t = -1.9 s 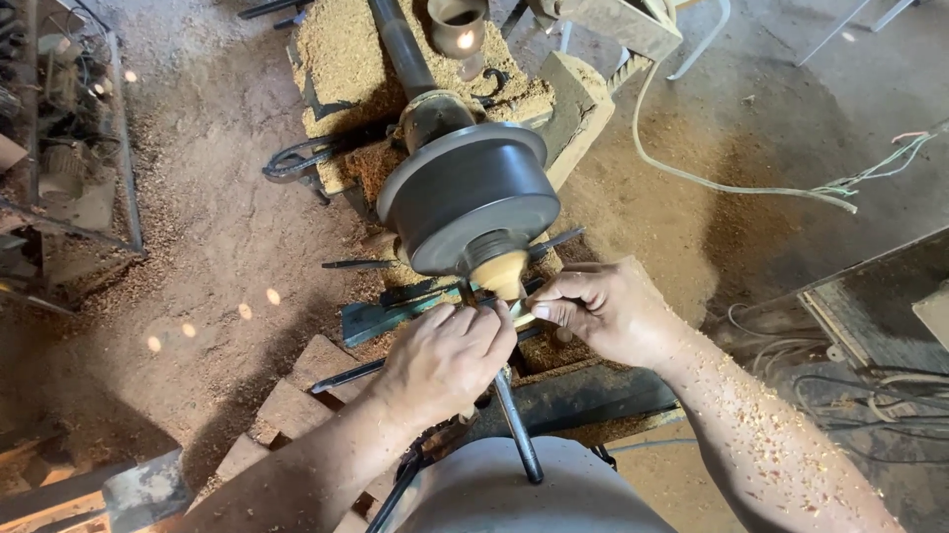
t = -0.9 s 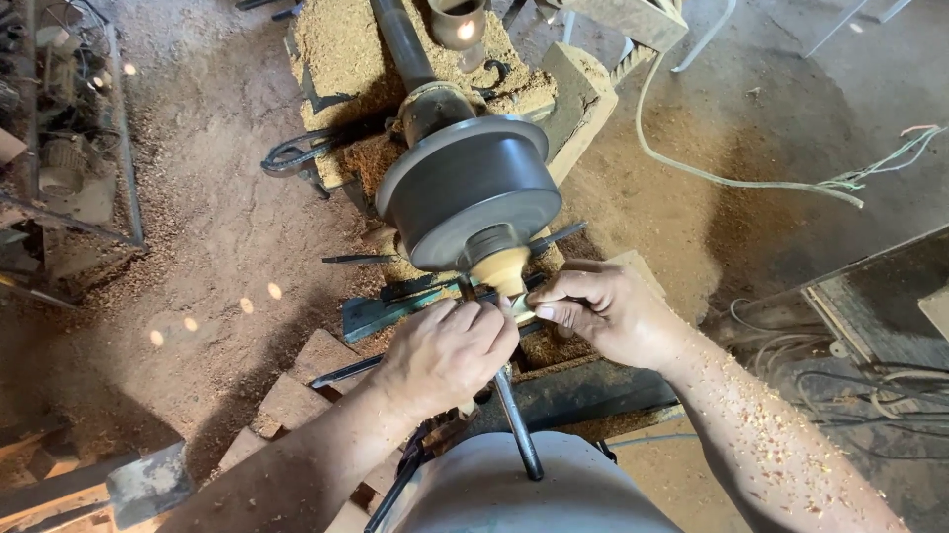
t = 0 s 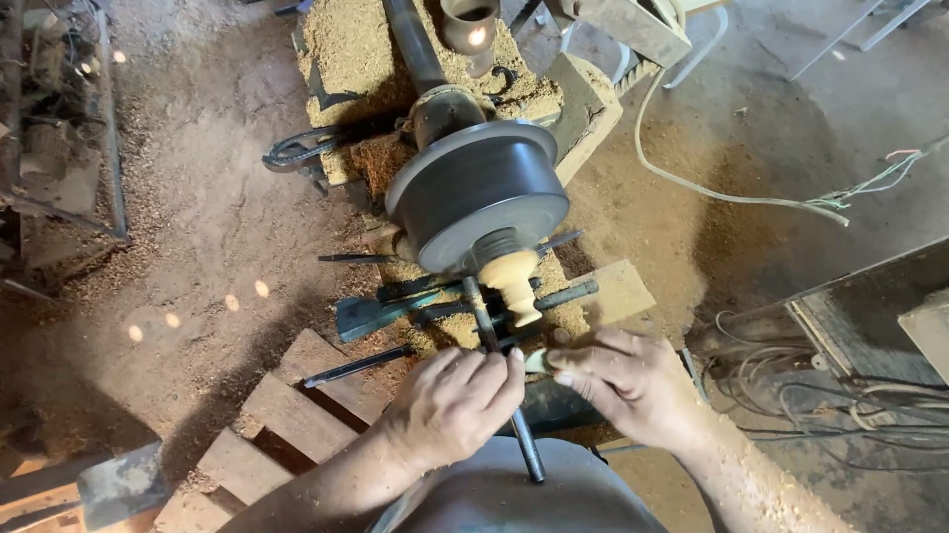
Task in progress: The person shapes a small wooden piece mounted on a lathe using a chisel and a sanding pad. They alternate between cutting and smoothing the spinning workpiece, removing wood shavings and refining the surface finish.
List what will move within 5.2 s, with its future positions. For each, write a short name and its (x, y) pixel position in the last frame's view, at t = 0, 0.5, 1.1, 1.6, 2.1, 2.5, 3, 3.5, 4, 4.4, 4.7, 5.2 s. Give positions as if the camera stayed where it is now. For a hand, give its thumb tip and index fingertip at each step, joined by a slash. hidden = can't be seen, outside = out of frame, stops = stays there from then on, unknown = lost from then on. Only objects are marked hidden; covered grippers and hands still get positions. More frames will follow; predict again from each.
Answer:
green sandpaper strip: (535, 361) (521, 310) (513, 315) (522, 322) (523, 305) (522, 307) (521, 306) (526, 316) (518, 307) (518, 303) stops
left hand: (524, 382)/(518, 356) (503, 332)/(511, 314) (490, 329)/(501, 319) (486, 353)/(507, 318) (486, 339)/(503, 308) (488, 339)/(506, 309) (488, 330)/(504, 304) (494, 343)/(513, 317) (479, 336)/(500, 311) (481, 331)/(503, 308) (482, 333)/(501, 306) (486, 331)/(504, 299)
right hand: (562, 382)/(552, 370) (538, 314)/(536, 318) (540, 322)/(531, 315) (548, 323)/(554, 304) (545, 283)/(563, 309) (547, 286)/(556, 313) (538, 287)/(542, 313) (552, 290)/(555, 324) (535, 289)/(555, 310) (517, 290)/(543, 315) stops

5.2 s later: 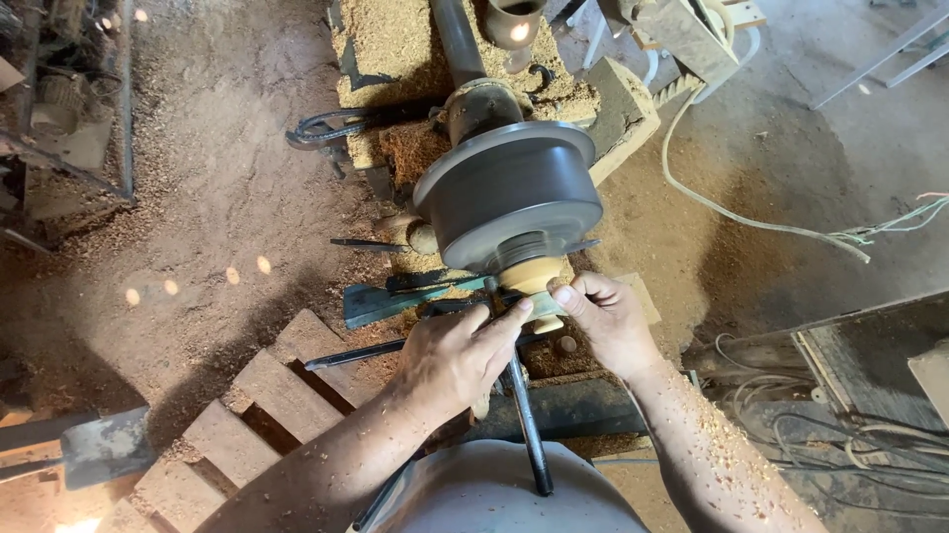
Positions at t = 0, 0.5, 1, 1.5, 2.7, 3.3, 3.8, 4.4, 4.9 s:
green sandpaper strip: (544, 305) (544, 305) (543, 309) (555, 328) (540, 306) (564, 376) (564, 363) (544, 341) (538, 339)
left hand: (511, 334)/(534, 304) (511, 333)/(532, 306) (512, 336)/(533, 308) (514, 351)/(543, 328) (509, 334)/(530, 308) (528, 392)/(552, 373) (515, 386)/(558, 380) (490, 368)/(532, 360) (483, 361)/(528, 349)
right hand: (545, 292)/(564, 327) (556, 290)/(572, 321) (555, 296)/(571, 327) (569, 313)/(592, 339) (549, 290)/(567, 321) (584, 366)/(602, 390) (576, 366)/(611, 364) (545, 338)/(579, 342) (547, 338)/(581, 342)

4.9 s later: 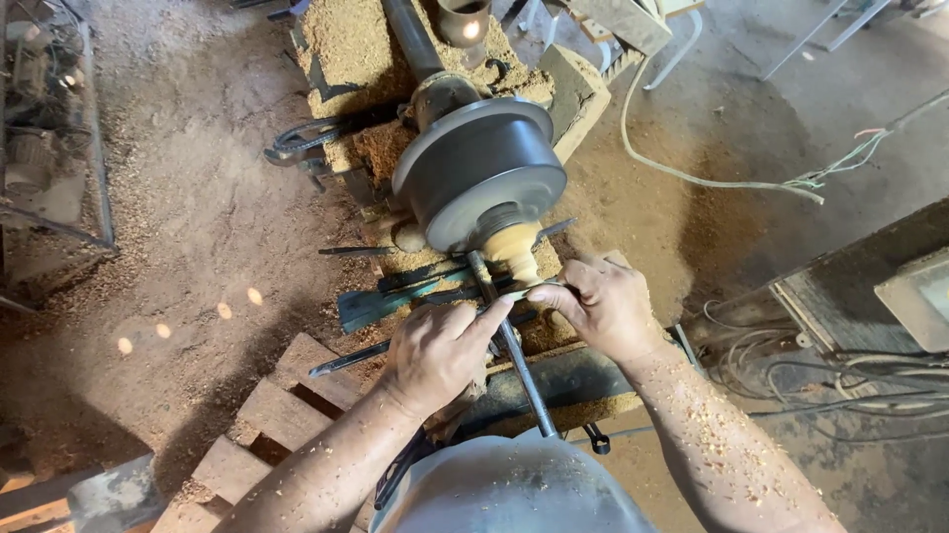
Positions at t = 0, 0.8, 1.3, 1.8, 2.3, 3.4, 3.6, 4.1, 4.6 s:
green sandpaper strip: (523, 293) (524, 283) (526, 284) (533, 316) (529, 301) (530, 300) (516, 288) (508, 274) (506, 270)
left hand: (476, 319)/(514, 298) (478, 308)/(508, 283) (487, 314)/(510, 286) (492, 328)/(527, 311) (502, 327)/(512, 292) (487, 318)/(512, 300) (478, 311)/(504, 291) (469, 307)/(497, 280) (464, 307)/(497, 282)
right hand: (532, 292)/(564, 293) (540, 270)/(561, 289) (542, 270)/(563, 293) (550, 315)/(578, 321) (543, 310)/(542, 287) (543, 307)/(547, 294) (536, 281)/(564, 274) (525, 270)/(554, 257) (527, 265)/(561, 257)

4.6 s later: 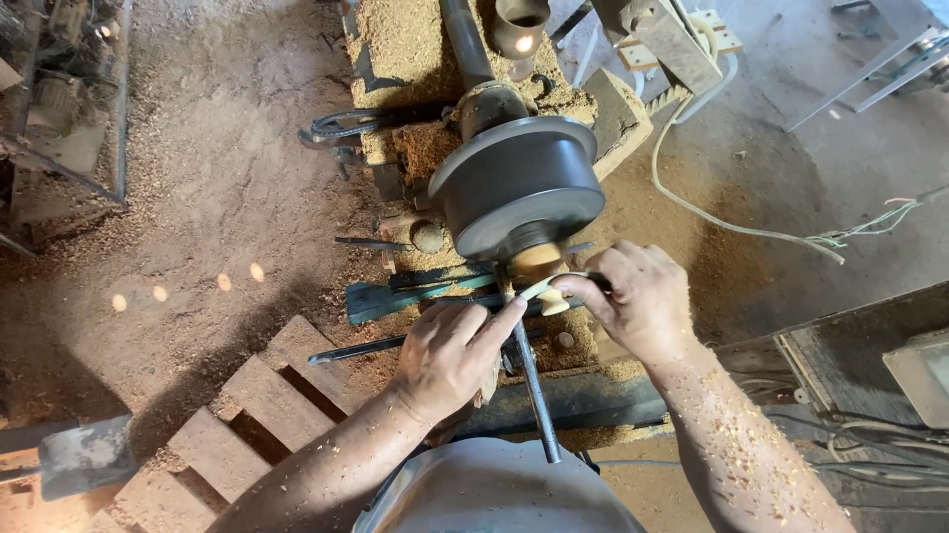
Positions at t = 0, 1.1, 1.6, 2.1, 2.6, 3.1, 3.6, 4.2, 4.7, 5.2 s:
green sandpaper strip: (537, 289) (546, 296) (562, 330) (561, 387) (492, 423) (300, 476) (280, 430) (392, 296) (429, 262) (421, 263)
long steel rod: (529, 366) (529, 366) (529, 366) (531, 366) (510, 400) (492, 355) (508, 355) (518, 354) (522, 358) (524, 362)
left hand: (489, 319)/(529, 300) (500, 324)/(527, 289) (518, 345)/(548, 325) (551, 378)/(524, 358) (467, 455)/(433, 437) (191, 490)/(180, 487) (202, 471)/(191, 487) (318, 314)/(318, 327) (398, 271)/(406, 259) (378, 214)/(380, 201)
right hand: (558, 286)/(591, 283) (567, 281)/(576, 303) (589, 317)/(597, 341) (573, 419)/(591, 430) (471, 463)/(522, 432) (446, 414)/(490, 456) (477, 411)/(497, 460) (500, 392)/(517, 447) (503, 384)/(506, 426) (510, 388)/(503, 422)

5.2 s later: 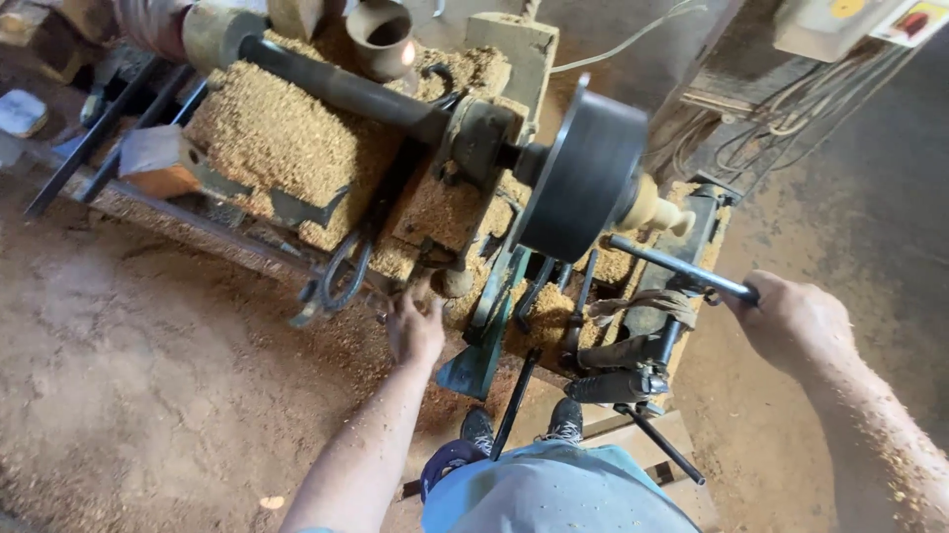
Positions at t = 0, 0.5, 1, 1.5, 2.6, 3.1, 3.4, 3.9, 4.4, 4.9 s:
orange-brown sandpaper strip: hidden (429, 299) (541, 364) (664, 261) (661, 256) (659, 262) (662, 260) (676, 261) (663, 254) (661, 251)
long steel rod: (682, 268) (680, 268) (690, 269) (706, 273) stops
left hand: (436, 296)/(414, 287) (427, 324)/(433, 333) (521, 397)/(534, 414) (641, 297)/(646, 309) (643, 288)/(648, 284) (639, 302)/(629, 274) (645, 304)/(656, 304) (662, 281)/(672, 298) (651, 252)/(659, 295) (653, 252)/(655, 289)
right hand: (729, 290)/(746, 315) (734, 294)/(752, 313) (740, 307)/(729, 274) (688, 229)/(708, 200) (675, 213)/(692, 203) (674, 223)/(708, 202) (674, 220)/(705, 198) (702, 234)/(713, 228) (680, 221)/(693, 221) (681, 216)/(690, 220)

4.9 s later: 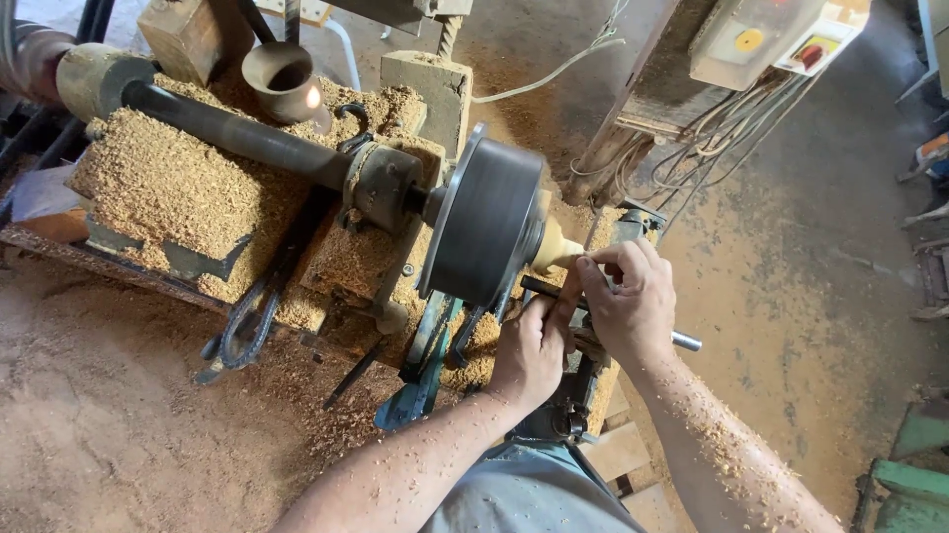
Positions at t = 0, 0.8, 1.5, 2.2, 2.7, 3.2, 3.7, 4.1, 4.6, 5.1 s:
orange-brown sandpaper strip: (568, 296) (567, 296) (578, 298) (602, 305) (596, 303) (601, 297) (610, 305) (596, 289) stops
left hand: (557, 298)/(564, 334) (557, 299)/(565, 331) (557, 314)/(564, 330) (617, 342)/(602, 298) (611, 323)/(595, 301) (611, 315)/(594, 300) (595, 333)/(593, 284) (580, 326)/(588, 263) (585, 324)/(593, 263) (567, 321)/(587, 268)
right hand: (585, 261)/(594, 264) (580, 262)/(591, 265) (598, 262)/(605, 273) (614, 286)/(610, 289) (618, 282)/(605, 275) (617, 286)/(602, 269) (619, 274)/(610, 277) (599, 262)/(611, 268) (604, 260)/(607, 278) (610, 266)/(610, 284)

